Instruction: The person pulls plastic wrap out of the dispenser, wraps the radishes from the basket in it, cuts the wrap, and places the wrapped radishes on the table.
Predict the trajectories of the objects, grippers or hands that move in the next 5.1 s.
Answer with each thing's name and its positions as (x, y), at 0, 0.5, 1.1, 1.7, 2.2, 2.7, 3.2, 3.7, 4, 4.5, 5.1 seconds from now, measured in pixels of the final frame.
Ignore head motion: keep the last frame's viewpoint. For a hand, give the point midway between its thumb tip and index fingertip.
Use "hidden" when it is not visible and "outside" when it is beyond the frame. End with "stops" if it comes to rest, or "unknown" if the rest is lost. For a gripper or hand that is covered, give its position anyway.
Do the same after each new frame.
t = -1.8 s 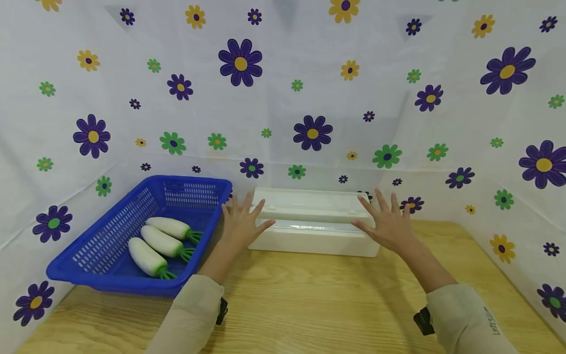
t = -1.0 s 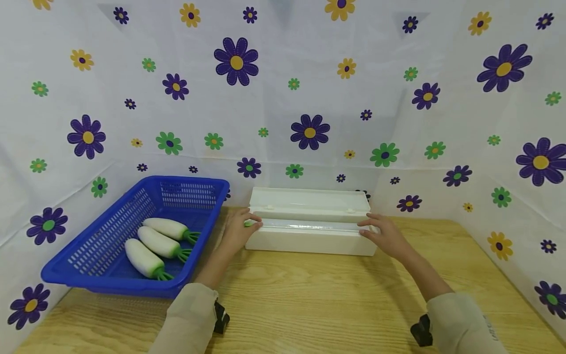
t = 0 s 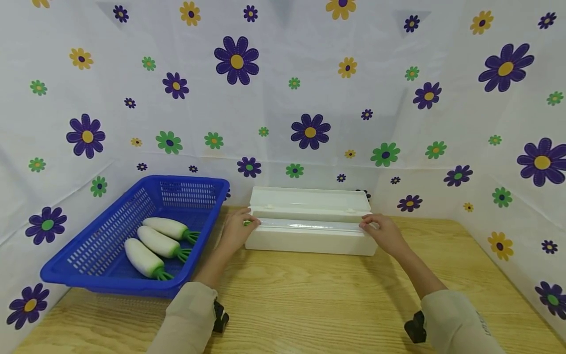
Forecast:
clear plastic wrap: (310, 224) (310, 222) (311, 217) (312, 216) (313, 216) (312, 214) (313, 209) (313, 202) (315, 199) (315, 192) (316, 185)
left hand: (261, 220) (262, 212) (261, 205) (262, 202) (261, 204) (259, 199) (258, 189) (256, 176) (256, 168) (255, 155) (252, 140)
right hand: (360, 224) (362, 217) (365, 209) (364, 214) (369, 209) (370, 203) (373, 193) (377, 181) (381, 174) (385, 162) (390, 147)

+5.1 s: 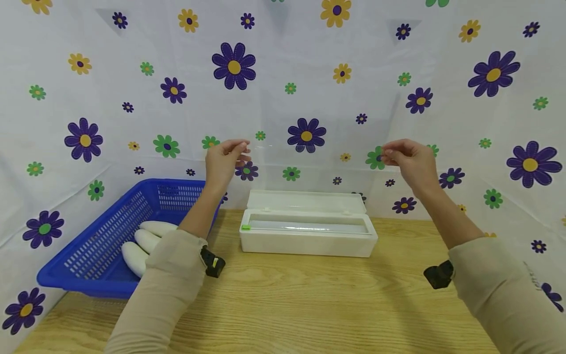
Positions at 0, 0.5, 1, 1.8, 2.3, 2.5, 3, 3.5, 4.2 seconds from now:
clear plastic wrap: (312, 187) (312, 181) (313, 176) (316, 179) (315, 212) (314, 238) (308, 270) (305, 289) (304, 293)
left hand: (249, 143) (248, 132) (245, 122) (245, 158) (240, 215) (243, 244) (247, 310) (242, 342) (244, 331)
right hand: (383, 149) (387, 139) (391, 127) (402, 156) (406, 208) (404, 235) (384, 303) (369, 353) (362, 352)

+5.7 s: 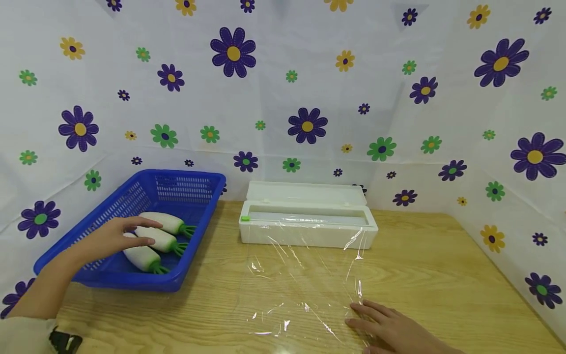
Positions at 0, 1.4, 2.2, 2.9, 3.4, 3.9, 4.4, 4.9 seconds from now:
white radish with green stem: (143, 257) (147, 246) (152, 217) (205, 210) (270, 252) (300, 282) (307, 294) (303, 299)
left hand: (166, 232) (152, 245) (156, 218) (203, 211) (262, 250) (292, 279) (302, 291) (297, 292)

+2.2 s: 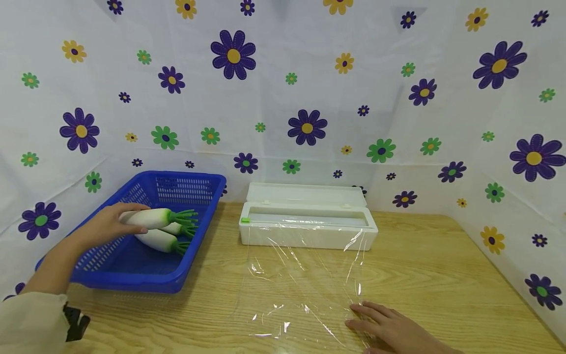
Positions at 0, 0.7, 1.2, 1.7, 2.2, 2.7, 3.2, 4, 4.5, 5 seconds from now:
white radish with green stem: (152, 218) (204, 211) (269, 253) (300, 283) (307, 296) (303, 300) stops
left hand: (156, 219) (203, 212) (262, 252) (292, 281) (302, 293) (297, 293) (283, 293) (242, 325) stops
right hand: (352, 330) (352, 330) (352, 331) (352, 330) (352, 331) (353, 330) (353, 330) (352, 330) (365, 339) (363, 347)

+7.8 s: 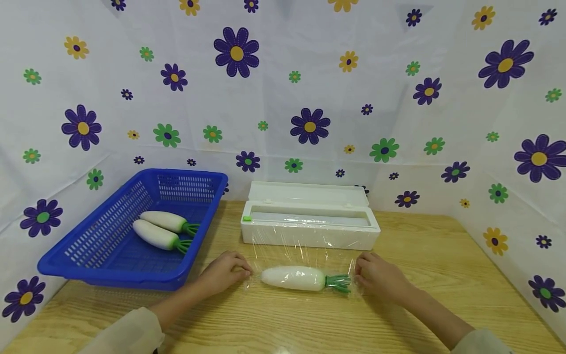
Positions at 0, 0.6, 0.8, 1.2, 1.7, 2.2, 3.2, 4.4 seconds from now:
white radish with green stem: (302, 278) (303, 282) (303, 280) (303, 276) (302, 269) (301, 260) stops
clear plastic wrap: (305, 259) (306, 260) (305, 259) (307, 256) (306, 252) (305, 247) stops
left hand: (253, 269) (284, 274) (290, 277) (291, 269) (291, 261) (288, 257) (286, 254) (288, 252)
right hand: (356, 274) (356, 275) (357, 275) (349, 270) (319, 268) (315, 257) stops

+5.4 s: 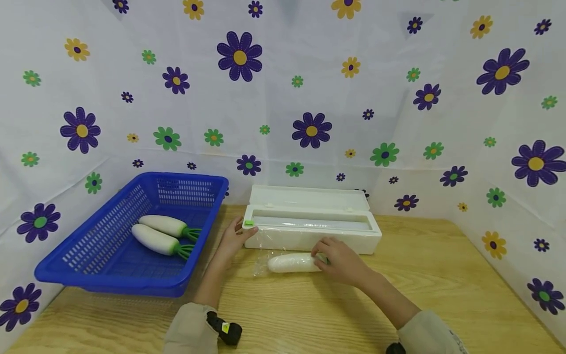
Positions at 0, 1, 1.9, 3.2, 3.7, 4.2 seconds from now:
white radish with green stem: (298, 263) (293, 274) stops
clear plastic wrap: (301, 251) (319, 251) stops
green slide cutter: (249, 223) (249, 223) (251, 223) (257, 224) (260, 224) (263, 225)
right hand: (314, 257) (257, 219) (259, 222) (264, 222) (266, 222) (269, 222)

